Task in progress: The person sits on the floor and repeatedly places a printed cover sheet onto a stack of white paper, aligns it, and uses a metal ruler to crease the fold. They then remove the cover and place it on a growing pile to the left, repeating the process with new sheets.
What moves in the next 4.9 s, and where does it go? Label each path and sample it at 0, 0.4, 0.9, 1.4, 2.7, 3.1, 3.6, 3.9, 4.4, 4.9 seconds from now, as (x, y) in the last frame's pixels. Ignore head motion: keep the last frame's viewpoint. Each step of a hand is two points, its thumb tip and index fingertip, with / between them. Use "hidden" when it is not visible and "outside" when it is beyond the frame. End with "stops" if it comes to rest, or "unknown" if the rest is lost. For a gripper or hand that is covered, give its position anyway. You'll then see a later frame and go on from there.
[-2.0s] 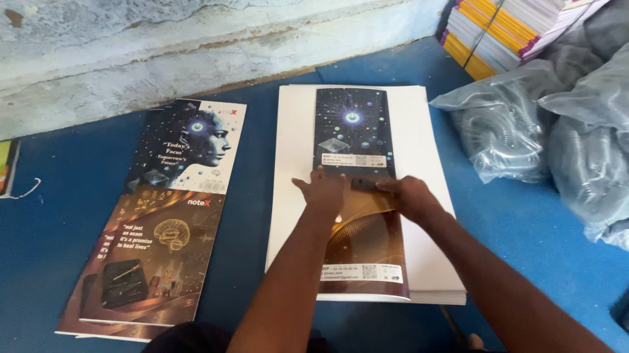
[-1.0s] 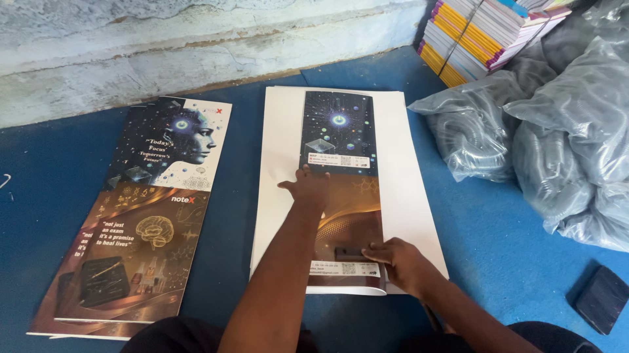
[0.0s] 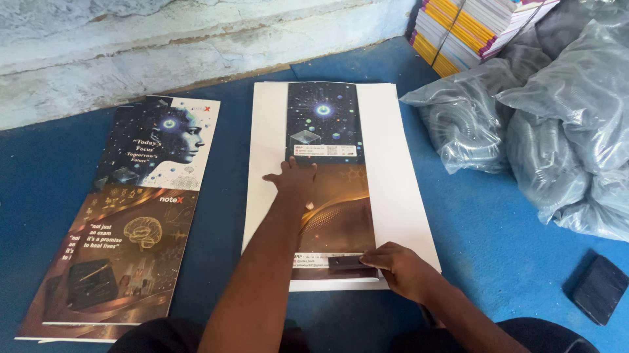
dark brown metal ruler bar: (354, 263) (353, 267) (366, 256) (441, 202) (440, 217) stops
printed notebook cover sheet: (328, 181) (327, 179) (328, 178) (329, 176) (316, 173) (275, 149) (153, 192) (134, 199) (143, 207) (136, 208)
left hand: (310, 208)/(314, 164) (308, 205)/(312, 161) (309, 200)/(311, 160) (306, 201)/(302, 173) (355, 196)/(353, 193) (256, 164)/(257, 140) (99, 206)/(101, 171) (69, 228)/(66, 201) (86, 220)/(74, 213) (228, 190)/(227, 192)
right hand: (381, 268)/(362, 258) (383, 274)/(360, 263) (390, 266)/(373, 256) (449, 216)/(447, 203) (372, 231)/(364, 211) (369, 234)/(369, 214) (389, 230)/(407, 212) (393, 230)/(426, 226) (392, 230)/(423, 231) (392, 229)/(416, 206)

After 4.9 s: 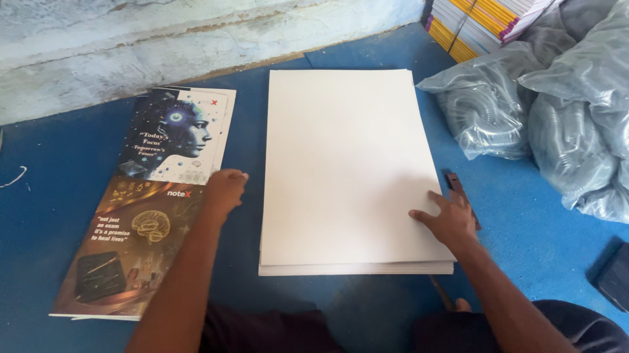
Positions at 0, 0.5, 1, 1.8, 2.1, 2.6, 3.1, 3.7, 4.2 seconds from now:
printed notebook cover sheet: (349, 165) (349, 164) (349, 163) (372, 164) (387, 164) (395, 168) (384, 158) (363, 154) (356, 158)
left hand: (246, 177)/(244, 180) (269, 187)/(260, 181) (268, 189)/(267, 186) (291, 182)/(286, 177) (304, 182)/(299, 177) (310, 186)/(309, 189) (316, 184)/(318, 176) (338, 160)/(331, 174) (327, 166)/(319, 177)
right hand: (409, 216)/(433, 193) (406, 218)/(425, 199) (432, 197)/(444, 194) (464, 191)/(472, 193) (477, 180)/(477, 171) (413, 174)/(430, 153) (344, 205)/(367, 169) (328, 196)/(341, 178) (377, 146)/(383, 124)

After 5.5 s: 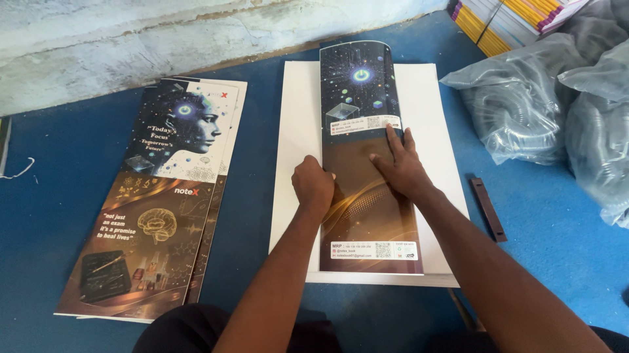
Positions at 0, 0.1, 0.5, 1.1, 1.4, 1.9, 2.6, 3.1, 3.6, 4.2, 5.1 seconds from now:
dark brown metal ruler bar: (487, 209) (487, 209) (487, 209) (487, 209) (487, 209) (487, 209) (489, 207) (490, 188) (395, 180) (397, 148) (391, 89)
left hand: (333, 174)/(320, 171) (332, 174)/(319, 172) (329, 173)/(319, 168) (336, 168)/(335, 161) (343, 175)/(342, 151) (348, 200)/(342, 148) (347, 201)/(342, 148) (346, 201)/(346, 150) (348, 201)/(348, 151) stops
right hand: (371, 158)/(391, 124) (371, 158)/(390, 126) (369, 161)/(389, 128) (370, 162)/(388, 132) (371, 166)/(388, 139) (382, 155)/(389, 141) (476, 201)/(488, 190) (481, 196)/(495, 181) (410, 188)/(391, 177) (413, 159)/(394, 151) (405, 103)/(392, 93)

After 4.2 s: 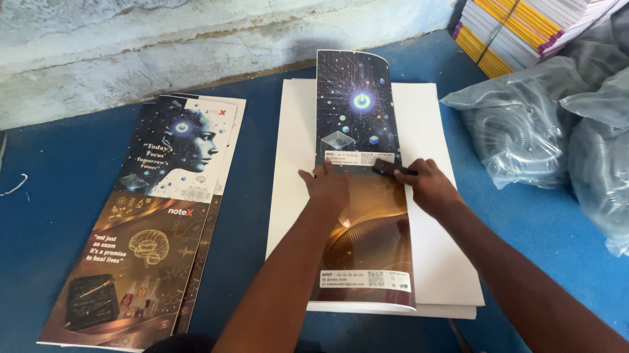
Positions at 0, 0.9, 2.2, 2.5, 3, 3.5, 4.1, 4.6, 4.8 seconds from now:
dark brown metal ruler bar: (397, 172) (393, 109) (394, 139) (395, 167) (394, 224) (394, 281) (411, 287) (488, 208) (493, 209)
right hand: (414, 182)/(394, 172) (406, 122)/(393, 112) (415, 146)/(394, 135) (416, 175)/(393, 162) (419, 234)/(392, 218) (430, 295)/(396, 275) (442, 302)/(413, 283) (492, 222)/(490, 204) (497, 221)/(495, 206)

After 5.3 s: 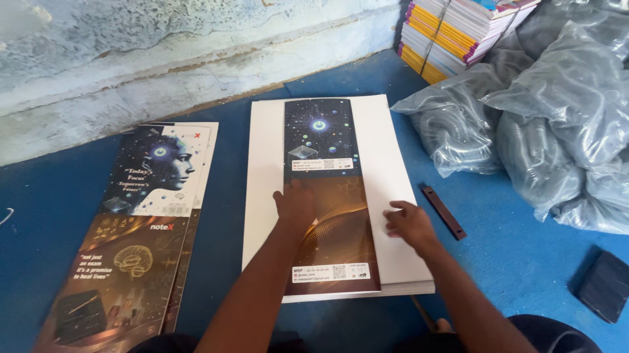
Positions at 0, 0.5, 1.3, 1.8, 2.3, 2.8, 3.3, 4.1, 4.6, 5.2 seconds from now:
printed notebook cover sheet: (326, 191) (327, 192) (302, 174) (271, 151) (190, 183) (154, 210) (145, 220) stops
left hand: (311, 211)/(307, 196) (319, 210)/(315, 205) (343, 195)/(337, 167) (275, 160)/(276, 144) (162, 181)/(176, 159) (103, 214)/(111, 197) (111, 239)/(86, 226) (260, 215)/(251, 212) (263, 229)/(241, 209) (255, 207)/(243, 199)
right hand: (387, 214)/(392, 205) (367, 224)/(378, 207) (371, 215)/(362, 193) (363, 222)/(365, 203) (362, 223)/(366, 204) (364, 222)/(366, 204) (388, 222)/(417, 198) (389, 222)/(423, 207) (397, 215)/(426, 200) (420, 203)/(424, 198)

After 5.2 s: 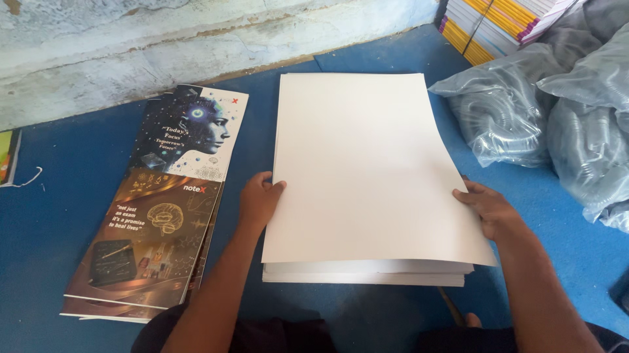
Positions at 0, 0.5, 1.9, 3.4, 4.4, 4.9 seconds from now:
printed notebook cover sheet: (366, 168) (382, 173) (390, 159) (375, 166) (370, 170) (371, 172)
left hand: (283, 184)/(269, 175) (295, 182)/(292, 177) (326, 185)/(325, 184) (339, 171)/(318, 163) (330, 174)/(316, 166) (325, 171)/(317, 167)
right hand: (455, 191)/(458, 187) (470, 180)/(470, 174) (372, 173)/(369, 151) (375, 149)/(392, 123) (366, 154)/(382, 128) (365, 155)/(380, 129)

